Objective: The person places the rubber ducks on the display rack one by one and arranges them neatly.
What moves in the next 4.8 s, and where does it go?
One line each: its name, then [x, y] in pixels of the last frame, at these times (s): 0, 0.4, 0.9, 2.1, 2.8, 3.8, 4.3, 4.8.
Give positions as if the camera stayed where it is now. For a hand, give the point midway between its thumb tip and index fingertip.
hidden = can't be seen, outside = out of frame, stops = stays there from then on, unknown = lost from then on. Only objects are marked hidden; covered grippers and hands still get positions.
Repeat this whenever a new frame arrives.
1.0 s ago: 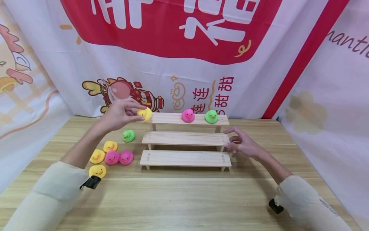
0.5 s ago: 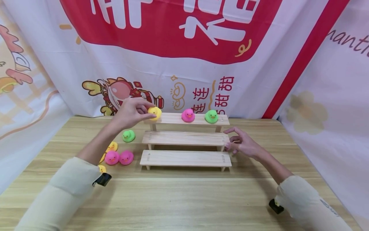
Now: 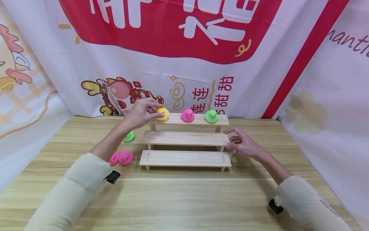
left hand: [161, 111] [163, 111] [164, 112] [144, 117] [124, 128] [125, 137] stops

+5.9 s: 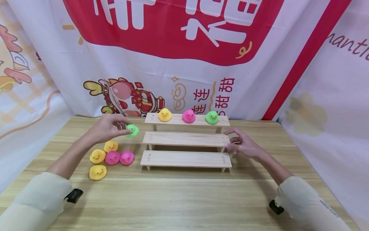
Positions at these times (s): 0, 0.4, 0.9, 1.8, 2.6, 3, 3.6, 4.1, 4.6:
green rubber duck: [132, 130] [136, 131] [140, 133] [153, 136] [169, 136] [177, 137] [190, 138] [200, 138] [211, 139]
left hand: [130, 130] [133, 130] [138, 131] [152, 135] [168, 135] [176, 135] [190, 136] [201, 137] [211, 138]

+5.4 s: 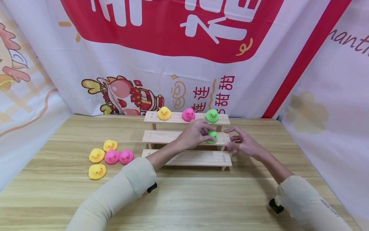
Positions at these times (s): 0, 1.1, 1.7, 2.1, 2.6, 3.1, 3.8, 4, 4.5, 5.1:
pink rubber duck: [126, 156] [126, 156] [126, 156] [126, 156] [126, 156] [126, 158] [127, 157] [127, 156] [130, 150] [131, 142]
left hand: [213, 136] [200, 134] [170, 137] [143, 138] [128, 151] [126, 157] [127, 157] [126, 156] [127, 150] [129, 142]

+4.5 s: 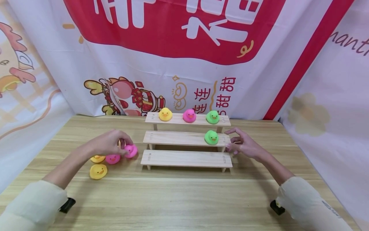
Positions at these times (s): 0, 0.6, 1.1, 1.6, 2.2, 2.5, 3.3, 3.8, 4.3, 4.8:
pink rubber duck: [131, 151] [132, 142] [135, 136] [145, 135] [156, 136] [163, 136] [181, 136] [188, 137] stops
left hand: [128, 150] [130, 143] [133, 136] [142, 133] [154, 134] [161, 134] [180, 135] [187, 137] stops

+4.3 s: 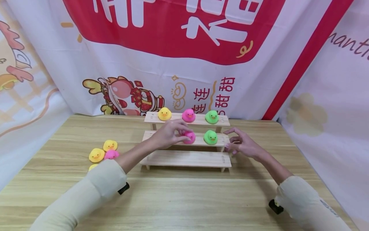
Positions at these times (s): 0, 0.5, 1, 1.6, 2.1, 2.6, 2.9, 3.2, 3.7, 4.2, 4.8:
left hand: [188, 136] [188, 136] [182, 134] [150, 135] [128, 137] [114, 138] [112, 140] [112, 142] [112, 144] [112, 145] [113, 141]

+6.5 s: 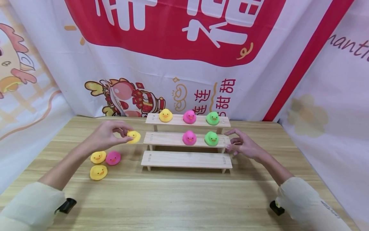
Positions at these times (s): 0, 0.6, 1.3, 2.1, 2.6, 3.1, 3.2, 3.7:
yellow rubber duck: [133, 137] [145, 136] [158, 136] [165, 138] stops
left hand: [131, 136] [143, 134] [156, 135] [163, 137] [163, 136] [163, 135] [162, 135] [147, 133]

